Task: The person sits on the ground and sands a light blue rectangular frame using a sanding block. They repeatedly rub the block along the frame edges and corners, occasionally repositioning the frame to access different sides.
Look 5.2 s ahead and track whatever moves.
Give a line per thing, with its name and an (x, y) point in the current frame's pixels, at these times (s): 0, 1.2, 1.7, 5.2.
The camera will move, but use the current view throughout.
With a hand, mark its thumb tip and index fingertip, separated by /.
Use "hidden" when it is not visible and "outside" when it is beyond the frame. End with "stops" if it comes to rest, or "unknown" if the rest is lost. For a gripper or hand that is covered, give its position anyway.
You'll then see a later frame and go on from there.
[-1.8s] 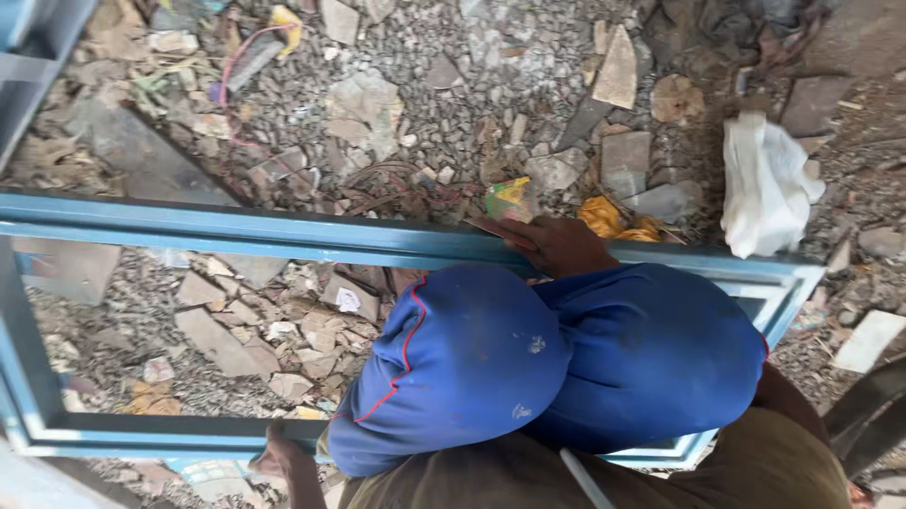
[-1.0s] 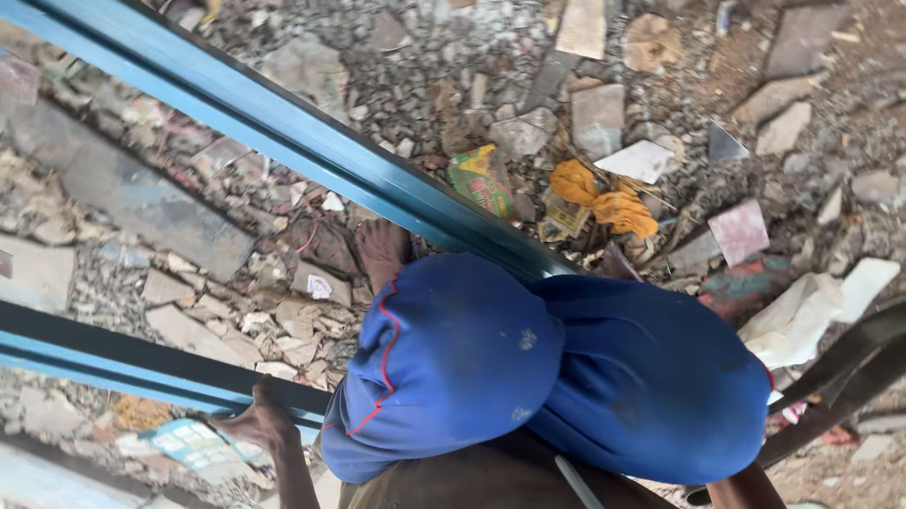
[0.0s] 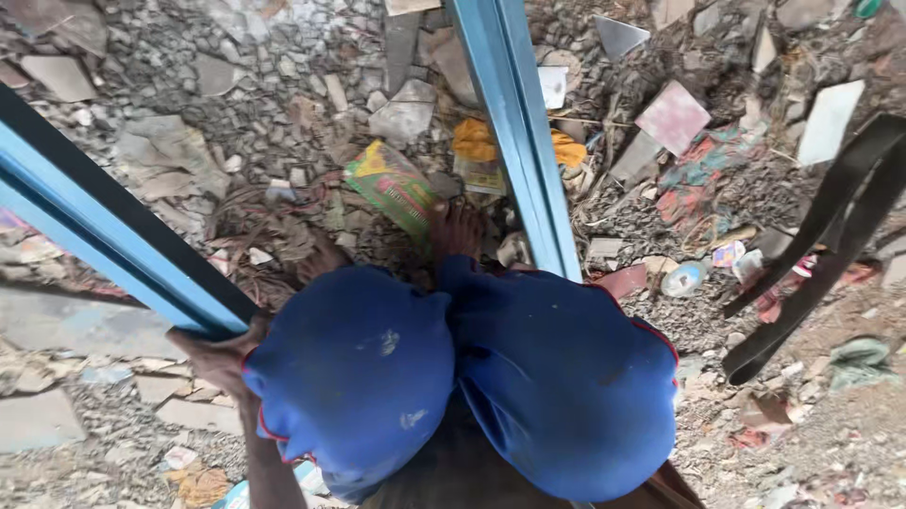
light blue rectangular frame: (517, 141) (270, 174) (292, 190) (289, 168)
red sandpaper piece: hidden (424, 203) (412, 162) (412, 162)
left hand: (256, 314)/(199, 325) (342, 381)/(296, 381) (333, 314)/(298, 305) (217, 74)/(207, 37)
right hand: (520, 325)/(519, 308) (516, 155)/(520, 134) (554, 125)/(545, 108) (305, 134)/(284, 112)

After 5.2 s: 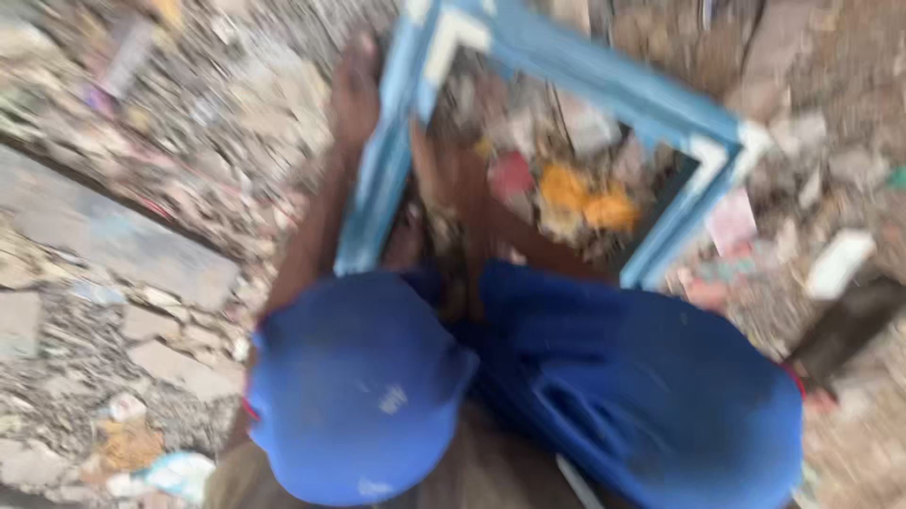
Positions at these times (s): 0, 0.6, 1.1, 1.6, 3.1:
light blue rectangular frame: (389, 148) (393, 155) (390, 188) (390, 156) (388, 179)
grey-white sanding sheet: hidden (492, 112) (576, 106) (594, 99) (523, 99)
left hand: (368, 37)/(368, 0) (398, 47)/(388, 16) (467, 62)/(445, 30) (426, 26)/(403, 25) (434, 120)/(401, 27)
right hand: (420, 122)/(416, 95) (499, 129)/(513, 108) (552, 112)/(587, 96) (564, 102)/(593, 78) (526, 88)/(521, 71)

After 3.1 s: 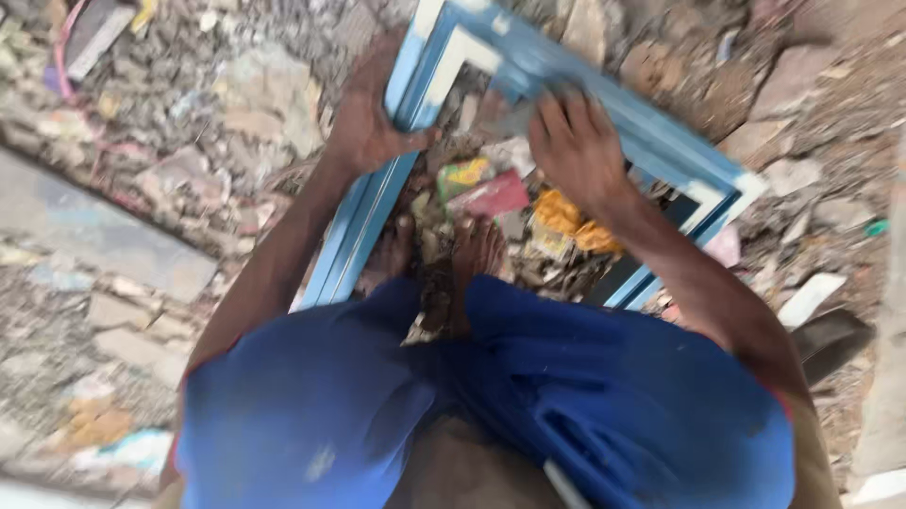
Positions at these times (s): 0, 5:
grey-white sanding sheet: (527, 113) (495, 12)
left hand: (432, 133)/(405, 30) (410, 89)/(396, 35)
right hand: (532, 107)/(528, 89) outside

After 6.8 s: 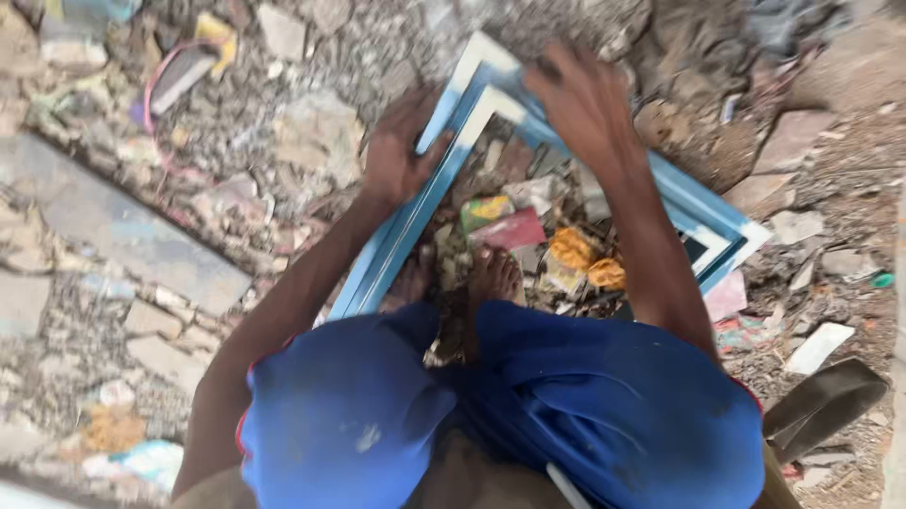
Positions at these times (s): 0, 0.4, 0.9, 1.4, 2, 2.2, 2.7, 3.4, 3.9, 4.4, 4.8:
light blue rectangular frame: (403, 226) (401, 229) (397, 235) (400, 234) (395, 255) (389, 261) (400, 231) (403, 211) (405, 213) (411, 211) (418, 192)
grey-white sanding sheet: (545, 68) (629, 100) hidden hidden (360, 140) (362, 143) (375, 124) hidden hidden hidden (470, 61)
left hand: (445, 135)/(439, 90) (450, 136)/(439, 90) (450, 132)/(440, 85) (452, 129)/(440, 88) (376, 206)/(373, 177) (371, 206)/(369, 175) (368, 209)/(371, 180) stops
right hand: (532, 79)/(522, 62) (583, 104)/(588, 88) (528, 35)/(537, 21) unknown

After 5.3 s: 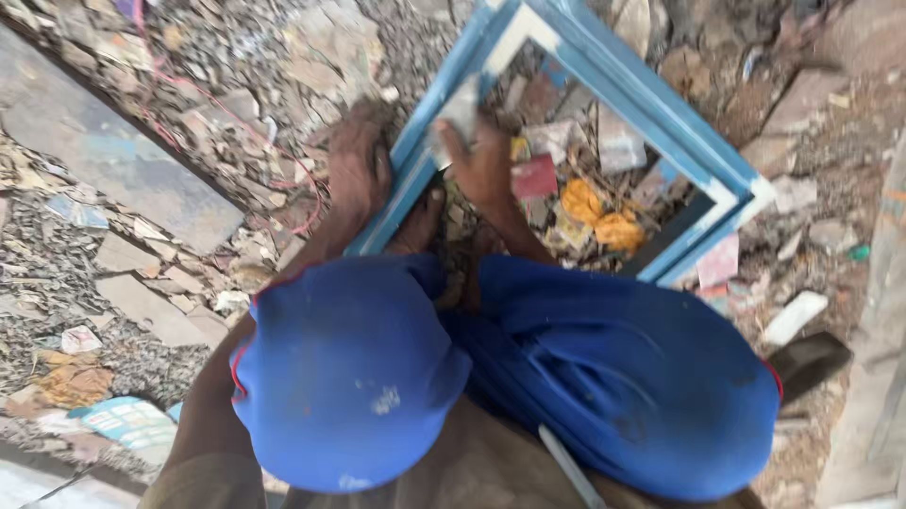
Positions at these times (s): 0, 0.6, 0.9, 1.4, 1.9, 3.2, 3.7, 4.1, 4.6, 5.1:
light blue rectangular frame: (413, 156) (416, 162) (421, 154) (412, 168) (448, 104) (421, 148) (426, 139) (428, 139) (430, 137) (436, 126)
grey-white sanding sheet: (456, 116) hidden hidden hidden (377, 100) (474, 93) (511, 19) (512, 30) (513, 41) (518, 1)
left hand: (375, 140)/(386, 111) (380, 150)/(386, 117) (379, 144)/(387, 112) (376, 148)/(381, 120) (380, 148)/(384, 125) (371, 149)/(383, 138) (375, 149)/(388, 139) (375, 144)/(388, 134) stops
right hand: (448, 117)/(450, 119) (457, 95)/(461, 75) (454, 84)/(456, 63) (420, 105)/(419, 90) (413, 100)/(411, 97) (463, 91)/(467, 105) (489, 20)/(505, 22) (498, 13)/(538, 2) (489, 32)/(493, 37) (514, 12)/(522, 18)

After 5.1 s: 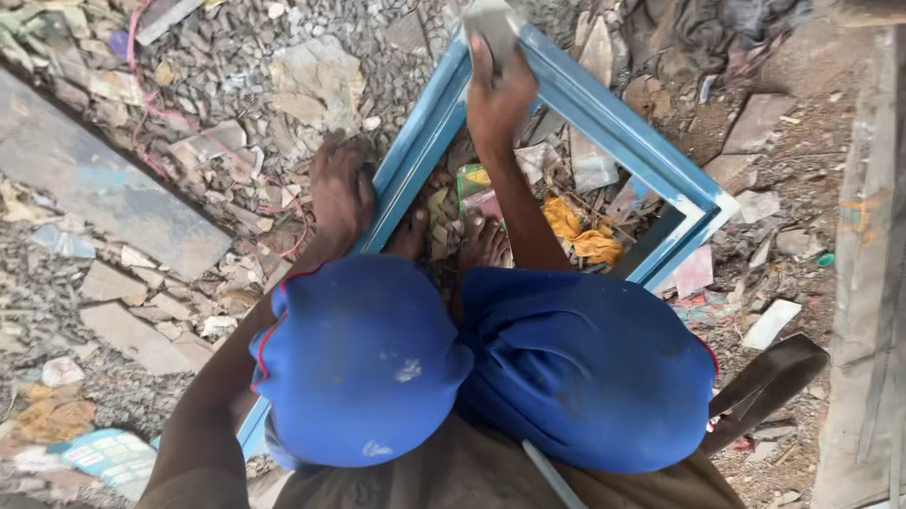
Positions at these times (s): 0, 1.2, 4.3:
light blue rectangular frame: (418, 148) (420, 142) (390, 205)
grey-white sanding sheet: (490, 31) (500, 36) (558, 132)
left hand: (360, 173)/(367, 153) (363, 172)/(367, 150) (451, 106)/(446, 48)
right hand: (486, 41)/(495, 46) (489, 35)/(499, 32) (552, 137)/(553, 125)

